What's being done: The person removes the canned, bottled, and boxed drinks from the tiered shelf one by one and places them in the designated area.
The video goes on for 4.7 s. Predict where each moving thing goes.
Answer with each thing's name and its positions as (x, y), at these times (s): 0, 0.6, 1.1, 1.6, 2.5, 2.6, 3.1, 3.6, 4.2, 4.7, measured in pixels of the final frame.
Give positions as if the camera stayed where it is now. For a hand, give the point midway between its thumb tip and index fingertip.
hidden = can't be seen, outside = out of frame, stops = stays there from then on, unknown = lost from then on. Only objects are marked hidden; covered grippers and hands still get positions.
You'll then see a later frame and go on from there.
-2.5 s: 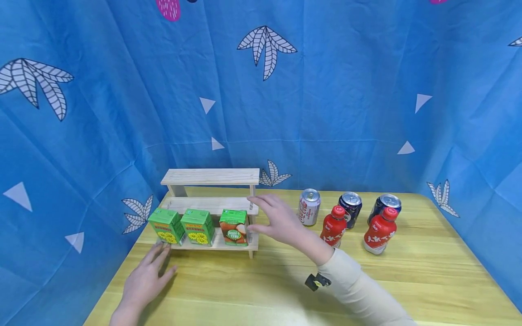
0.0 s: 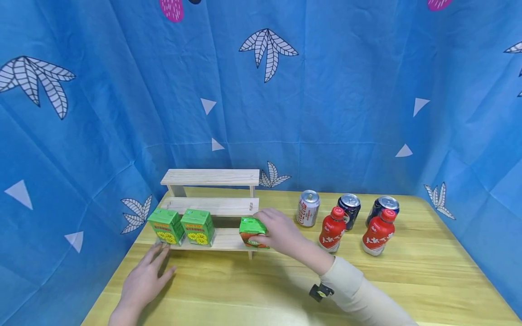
green and orange juice box: (254, 232) (280, 241) (303, 248) (321, 249) (356, 251) (361, 252) (384, 256) (400, 261) (412, 265) (415, 265)
right hand: (253, 229) (277, 236) (299, 243) (317, 246) (349, 249) (355, 249) (378, 251) (394, 256) (407, 256) (412, 256)

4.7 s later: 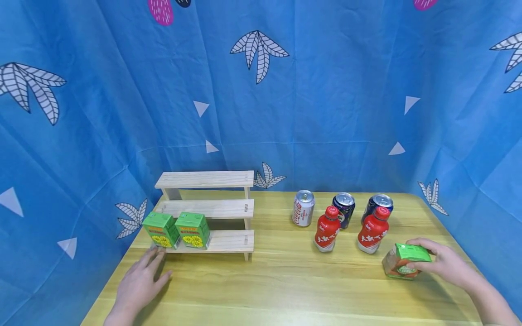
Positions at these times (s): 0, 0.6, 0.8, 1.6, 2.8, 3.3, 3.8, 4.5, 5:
right hand: (406, 253) (409, 252) (410, 252) (415, 242) (362, 239) (325, 240) (288, 245) (249, 238) (227, 232)

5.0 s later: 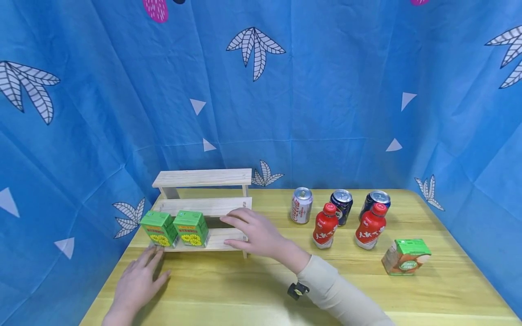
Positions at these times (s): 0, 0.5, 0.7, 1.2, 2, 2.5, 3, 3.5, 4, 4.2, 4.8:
green and yellow tea box: (191, 228) (191, 228) (191, 228) (190, 228) (189, 229) (194, 229) (207, 232) (226, 234) (247, 238) (256, 240) (281, 245)
right hand: (225, 230) (208, 227) (203, 225) (194, 218) (192, 222) (196, 223) (208, 225) (228, 228) (247, 231) (257, 233) (281, 239)

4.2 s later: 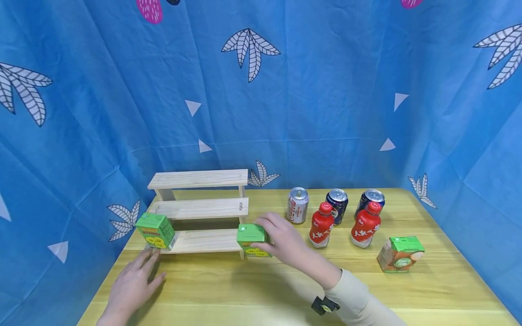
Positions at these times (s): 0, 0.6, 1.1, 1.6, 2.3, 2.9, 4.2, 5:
green and yellow tea box: (253, 240) (277, 244) (291, 244) (308, 248) (333, 250) (348, 253) (357, 254) (356, 255)
right hand: (254, 233) (278, 239) (292, 239) (309, 243) (334, 244) (348, 245) (360, 244) (355, 243)

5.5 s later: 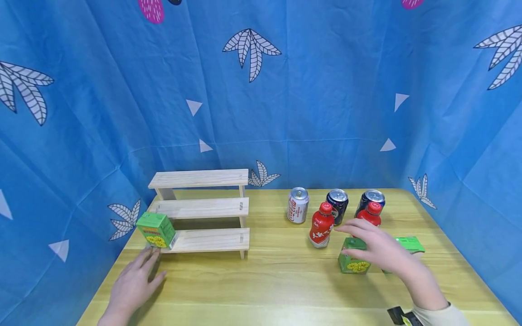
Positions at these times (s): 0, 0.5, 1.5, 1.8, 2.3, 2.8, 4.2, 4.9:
right hand: (339, 240) (315, 240) (261, 240) (246, 238) (220, 238) (195, 243) (159, 224) (155, 223)

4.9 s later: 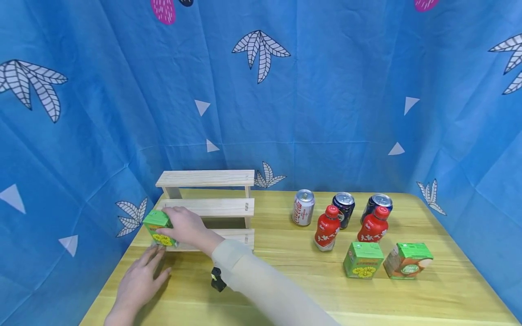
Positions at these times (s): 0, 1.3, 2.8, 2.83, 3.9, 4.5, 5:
green and yellow tea box: (162, 227) (173, 229) (225, 233) (226, 233) (266, 238) (275, 249) (288, 253)
right hand: (162, 220) (175, 221) (227, 227) (229, 226) (267, 232) (277, 243) (289, 247)

